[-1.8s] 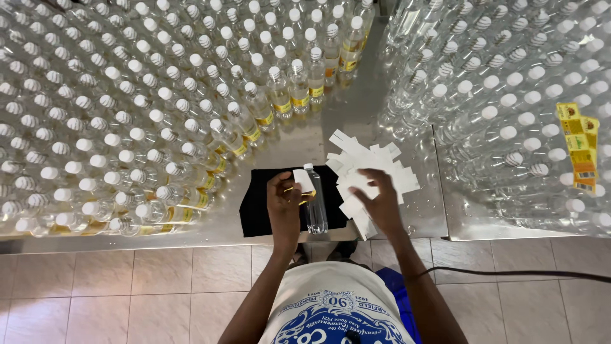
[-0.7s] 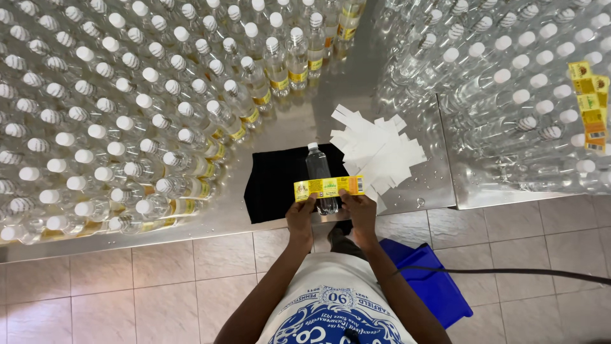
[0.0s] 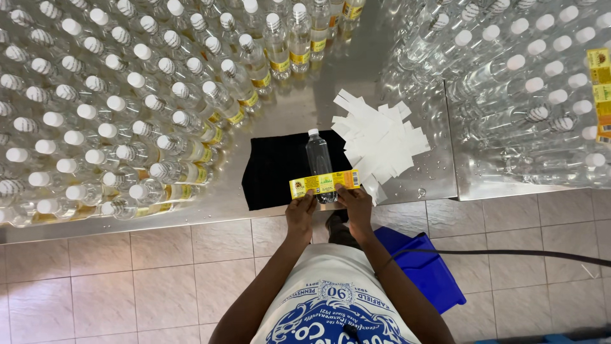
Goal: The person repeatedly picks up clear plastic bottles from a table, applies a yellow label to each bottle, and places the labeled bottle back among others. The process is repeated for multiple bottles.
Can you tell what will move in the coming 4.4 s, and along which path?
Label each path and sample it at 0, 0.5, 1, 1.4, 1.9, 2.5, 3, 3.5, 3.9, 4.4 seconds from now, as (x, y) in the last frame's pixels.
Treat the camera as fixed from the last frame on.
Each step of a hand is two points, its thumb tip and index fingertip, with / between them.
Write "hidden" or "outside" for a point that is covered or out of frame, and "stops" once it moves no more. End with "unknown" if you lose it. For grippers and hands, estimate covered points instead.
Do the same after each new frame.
clear plastic bottle with white cap: (320, 166) (320, 166) (320, 166) (320, 166) (320, 166) (320, 166) (320, 166) (311, 145) (280, 162) (247, 196)
yellow label: (325, 183) (324, 184) (323, 184) (323, 184) (324, 185) (324, 184) (327, 183) (328, 168) (317, 176) (282, 197)
left hand: (311, 189)/(309, 195) (311, 189)/(309, 194) (310, 190)/(308, 195) (310, 190)/(309, 194) (310, 191)/(309, 193) (311, 190)/(310, 194) (317, 191)/(315, 197) (311, 188)/(293, 168) (314, 192)/(299, 166) (298, 209)/(278, 177)
right hand: (336, 183)/(338, 187) (335, 183)/(337, 186) (335, 184)/(337, 187) (336, 183)/(338, 187) (336, 184)/(338, 189) (336, 184)/(338, 188) (323, 191)/(337, 182) (319, 184)/(335, 168) (307, 202)/(334, 163) (284, 227)/(285, 186)

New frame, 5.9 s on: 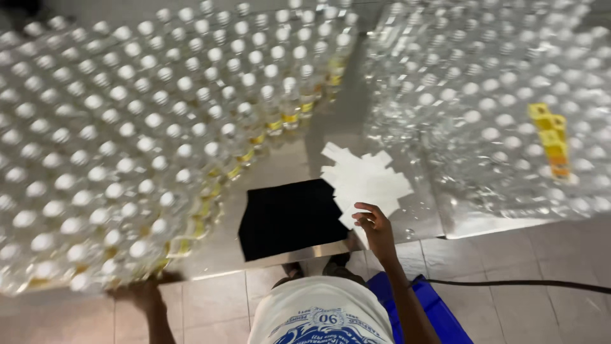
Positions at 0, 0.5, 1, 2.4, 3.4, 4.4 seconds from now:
clear plastic bottle with white cap: hidden hidden hidden (454, 173) (312, 203) (312, 203)
yellow label: (559, 141) (566, 143) (568, 138) (303, 224) (305, 243) (386, 220)
right hand: (361, 216)/(357, 207) (555, 171)/(562, 168) (558, 157)/(568, 155) (433, 175)/(448, 183) (319, 213)/(318, 194) (366, 218)/(369, 197)

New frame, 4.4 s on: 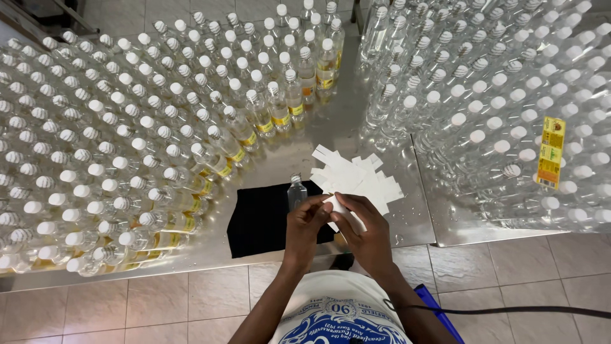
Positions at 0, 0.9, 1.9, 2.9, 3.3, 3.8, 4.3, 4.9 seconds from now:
yellow label: (342, 214) (342, 214) (335, 205) (342, 224) (346, 222) (438, 199) (350, 190) (308, 191)
white label backing strip: hidden hidden hidden (330, 217) (334, 207) (347, 187) hidden hidden
left hand: (330, 204)/(333, 196) (334, 207)/(338, 199) (314, 197)/(316, 190) (330, 220)/(322, 197) (312, 195)/(317, 195) (325, 173)/(318, 171) (339, 197)/(338, 193) (297, 194)/(294, 191)
right hand: (334, 214)/(337, 194) (346, 203)/(342, 197) (359, 211)/(352, 207) (342, 219)/(336, 214) (361, 217)/(356, 209) (451, 207)/(445, 204) (357, 194)/(353, 190) (321, 213)/(315, 202)

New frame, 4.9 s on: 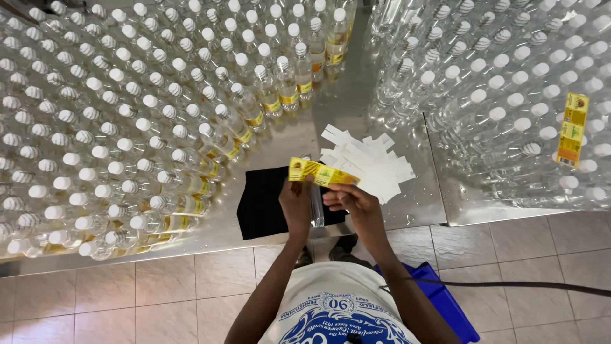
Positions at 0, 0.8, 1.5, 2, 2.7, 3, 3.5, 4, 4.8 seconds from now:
clear plastic bottle with white cap: (314, 196) (314, 196) (314, 196) (314, 196) (310, 185) (300, 173) (267, 189) (249, 215) (217, 203)
yellow label: (323, 174) (311, 209) (311, 211) (312, 211) (318, 206) (320, 198) (301, 196) (275, 223) hidden
left hand: (310, 177)/(307, 174) (301, 210)/(301, 219) (301, 212)/(300, 217) (301, 213)/(301, 219) (299, 216)/(282, 211) (314, 211)/(293, 194) (304, 211)/(288, 188) (290, 232)/(268, 204) (237, 204)/(205, 201)
right hand: (337, 196)/(330, 185) (322, 211)/(327, 211) (321, 212)/(326, 215) (322, 213)/(327, 215) (310, 219)/(329, 204) (311, 212)/(323, 200) (303, 225)/(335, 193) (270, 236)/(276, 193) (329, 216)/(335, 191)

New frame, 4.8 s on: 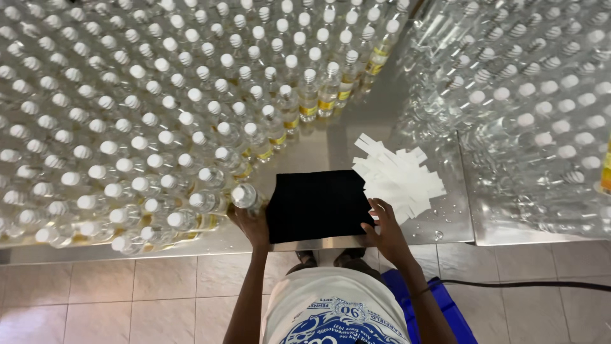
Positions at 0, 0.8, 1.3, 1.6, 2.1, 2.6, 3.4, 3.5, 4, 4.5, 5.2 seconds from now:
clear plastic bottle with white cap: hidden hidden hidden hidden hidden (447, 159) (339, 205) (344, 200) stops
yellow label: (607, 167) outside outside (489, 195) (402, 225) (344, 219) (308, 228) (316, 229) (385, 234) (436, 215) (417, 202)
left hand: (265, 202)/(233, 197) (299, 188)/(284, 182) (398, 197)/(396, 188) (443, 187)/(434, 177) (370, 216)/(363, 205) (322, 214)/(320, 209) (297, 203)/(331, 204) (306, 203)/(339, 207) (357, 199)/(361, 202) (396, 202)/(393, 193) (350, 190)/(342, 183)
right hand: (363, 224)/(369, 199) (600, 210)/(609, 188) outside (477, 227)/(473, 222) (497, 130)/(530, 122) (448, 151)/(453, 144) (340, 164)/(339, 162) (342, 180)/(336, 176) (377, 204)/(378, 182) (406, 214)/(411, 194) (425, 219)/(424, 203)

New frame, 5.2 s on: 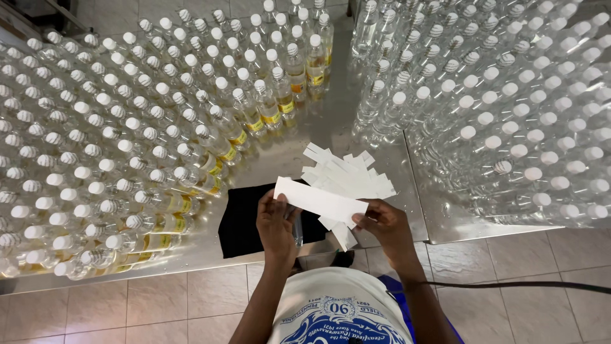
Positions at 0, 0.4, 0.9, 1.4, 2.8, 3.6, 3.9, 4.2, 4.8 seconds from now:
yellow label: (321, 202) (306, 222) (335, 235) (328, 220) (341, 210) (330, 214) (324, 217) (322, 227) (271, 209)
white label backing strip: hidden hidden hidden hidden hidden (341, 220) (335, 222) (334, 215) (362, 185)
left hand: (280, 197)/(276, 191) (339, 225)/(346, 206) (330, 228)/(338, 211) (306, 210)/(316, 206) (336, 205)/(339, 197) (322, 207)/(326, 196) (325, 211)/(330, 201) (321, 210)/(324, 200) (255, 211)/(253, 207)
right hand: (355, 218)/(356, 203) (344, 219)/(342, 216) (338, 229)/(336, 224) (344, 222)/(343, 211) (352, 216)/(358, 188) (345, 198)/(338, 189) (327, 199)/(316, 191) (337, 192)/(326, 190) (371, 176)/(381, 166)

